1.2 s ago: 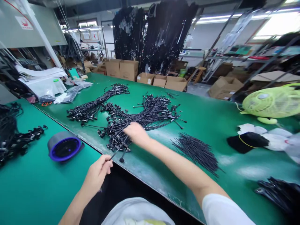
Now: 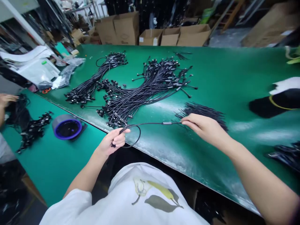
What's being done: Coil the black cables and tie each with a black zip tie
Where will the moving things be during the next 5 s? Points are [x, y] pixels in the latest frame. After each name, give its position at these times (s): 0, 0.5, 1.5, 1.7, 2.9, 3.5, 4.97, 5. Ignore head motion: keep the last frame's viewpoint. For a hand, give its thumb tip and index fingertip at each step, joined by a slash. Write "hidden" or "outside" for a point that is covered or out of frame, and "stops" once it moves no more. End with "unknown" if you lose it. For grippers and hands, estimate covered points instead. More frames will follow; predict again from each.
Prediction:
black cable: [138, 127] [142, 120] [156, 139] [162, 143] [163, 156] [165, 140] hidden hidden
left hand: [123, 131]/[130, 133] [134, 128]/[138, 127] [161, 147]/[162, 151] [164, 155]/[165, 154] [166, 157]/[160, 162] [166, 142]/[162, 148] [156, 148]/[161, 133] [156, 148]/[160, 132]
right hand: [182, 121]/[180, 122] [162, 151]/[165, 153] [160, 137]/[158, 142] [162, 132]/[162, 134] [169, 158]/[168, 159] [227, 124]/[224, 126] [163, 146]/[163, 147] [164, 145]/[163, 146]

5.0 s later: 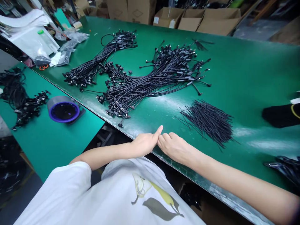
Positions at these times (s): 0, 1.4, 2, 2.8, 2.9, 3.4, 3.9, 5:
black cable: hidden [163, 128] [172, 147] [158, 156] [159, 153] [158, 149] [149, 150] [150, 138]
black zip tie: hidden hidden hidden [159, 163] [159, 160] [160, 154] [146, 156] [148, 139]
left hand: [155, 143]/[162, 128] [168, 127]/[165, 122] [174, 155]/[169, 155] [155, 164]/[156, 159] [156, 161]/[157, 158] [160, 155]/[160, 154] [140, 155]/[147, 154] [147, 139]/[152, 141]
right hand: [163, 141]/[162, 141] [170, 135]/[167, 141] [181, 145]/[176, 139] [170, 151]/[166, 151] [170, 148]/[166, 149] [172, 144]/[167, 141] [179, 159]/[170, 155] [161, 173]/[153, 172]

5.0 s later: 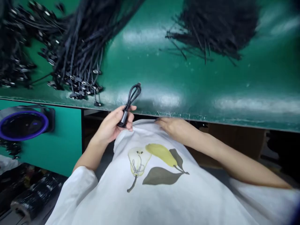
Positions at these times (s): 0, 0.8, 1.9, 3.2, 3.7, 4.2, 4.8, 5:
black cable: [130, 105] [136, 105] hidden hidden hidden hidden hidden hidden
black cable: hidden hidden hidden hidden outside [92, 4] [102, 69] [77, 60]
left hand: [124, 109]/[134, 106] [124, 101]/[137, 100] [103, 85]/[108, 75] outside/[11, 119] [43, 72]/[62, 81] [76, 88]/[84, 99] [54, 81]/[69, 82] [39, 74]/[44, 58]
right hand: [158, 134]/[151, 135] [143, 110]/[143, 99] unknown

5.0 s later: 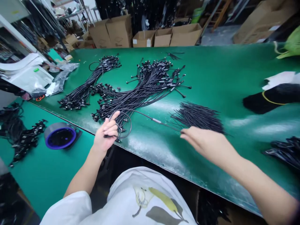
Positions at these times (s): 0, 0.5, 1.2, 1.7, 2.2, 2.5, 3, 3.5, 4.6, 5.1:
black cable: [129, 117] [150, 132] [161, 147] [164, 154] [164, 156] [169, 155] [163, 141] [165, 143] [168, 142] [158, 161]
left hand: [109, 117]/[116, 112] [147, 134]/[148, 140] [160, 154]/[158, 161] [168, 152]/[167, 158] [165, 151]/[160, 159] [170, 150]/[165, 159] [167, 142]/[163, 149] [167, 144]/[167, 142] [165, 147]/[168, 150] [164, 161]/[158, 163]
right hand: [183, 137]/[184, 136] [157, 130]/[158, 125] [157, 134]/[160, 133] [166, 127]/[163, 132] [178, 132]/[171, 130] [189, 128]/[177, 128] [219, 131]/[216, 132] [209, 133]/[208, 135] [168, 156]/[162, 150] [166, 163]/[160, 159]

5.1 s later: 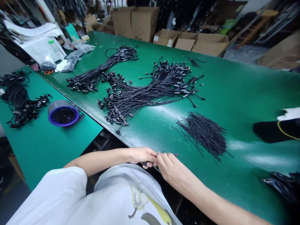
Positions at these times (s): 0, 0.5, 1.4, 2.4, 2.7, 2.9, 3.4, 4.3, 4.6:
black cable: [157, 161] [162, 139] [163, 151] [172, 160] [174, 162] [276, 182] hidden hidden hidden
black cable: hidden hidden hidden hidden hidden hidden hidden [149, 110] [151, 88]
left hand: [163, 162]/[156, 163] [159, 143]/[164, 148] [164, 154]/[169, 151] unknown
right hand: [165, 165]/[159, 159] [161, 145]/[160, 149] [158, 149]/[159, 157] [180, 162]/[179, 159] [182, 165]/[181, 165] [276, 188]/[272, 186] outside [157, 95]/[154, 92] [198, 68]/[199, 64]

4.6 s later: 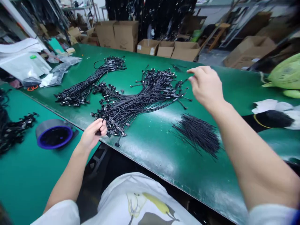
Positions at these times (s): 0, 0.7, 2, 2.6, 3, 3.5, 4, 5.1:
black cable: [145, 100] [108, 85] [155, 142] [154, 156] [167, 161] [169, 164] [162, 164] [169, 154]
left hand: [107, 124]/[108, 127] [77, 139]/[88, 136] [152, 145]/[154, 152] [161, 162]/[157, 164] [163, 165]/[161, 174] [170, 162]/[168, 170] [168, 162]/[164, 169] [170, 154]/[168, 152]
right hand: [185, 80]/[184, 75] [157, 105]/[158, 106] [162, 140]/[162, 136] [165, 155]/[161, 157] [182, 136]/[169, 142] [182, 132]/[172, 142] [178, 158]/[170, 152] [195, 140]/[192, 141]

